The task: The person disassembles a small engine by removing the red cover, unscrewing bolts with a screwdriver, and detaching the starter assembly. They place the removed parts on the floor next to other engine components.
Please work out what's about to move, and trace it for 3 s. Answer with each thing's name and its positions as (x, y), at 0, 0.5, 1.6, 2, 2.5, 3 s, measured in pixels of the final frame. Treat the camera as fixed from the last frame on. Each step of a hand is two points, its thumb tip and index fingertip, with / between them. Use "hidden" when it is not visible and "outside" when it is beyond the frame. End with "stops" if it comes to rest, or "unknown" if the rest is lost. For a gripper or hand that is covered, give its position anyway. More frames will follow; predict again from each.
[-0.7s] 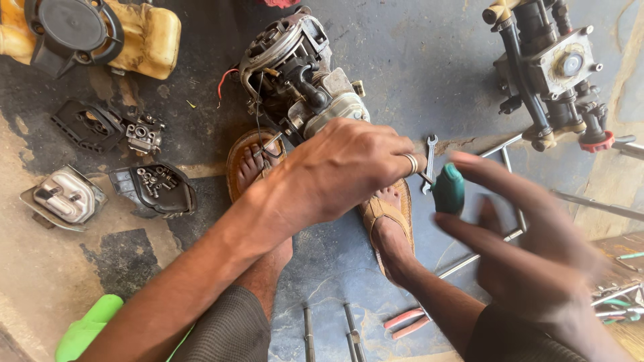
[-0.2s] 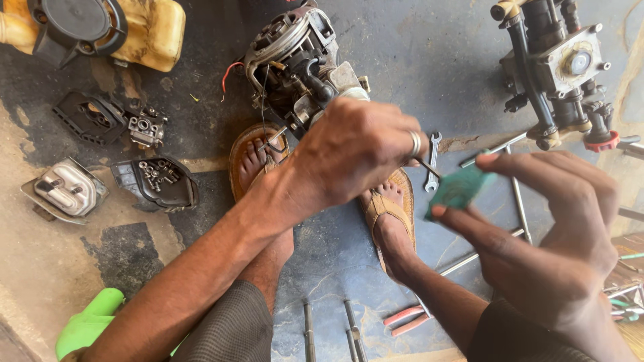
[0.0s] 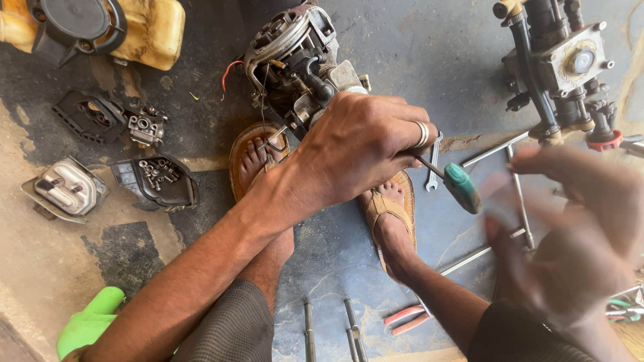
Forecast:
green T-handle screwdriver: (459, 187) (440, 198) (453, 200) (438, 203) (437, 203) (420, 198)
left hand: (422, 156)/(422, 149) (412, 167)/(428, 165) (413, 176)/(436, 170) (414, 186)/(426, 177) (405, 196)/(430, 188) (397, 180)/(408, 174)
right hand: (461, 200)/(466, 187) (475, 200)/(497, 191) (493, 211)/(486, 213) (462, 241)/(473, 206) (446, 222)/(455, 229) (423, 205)/(446, 184)

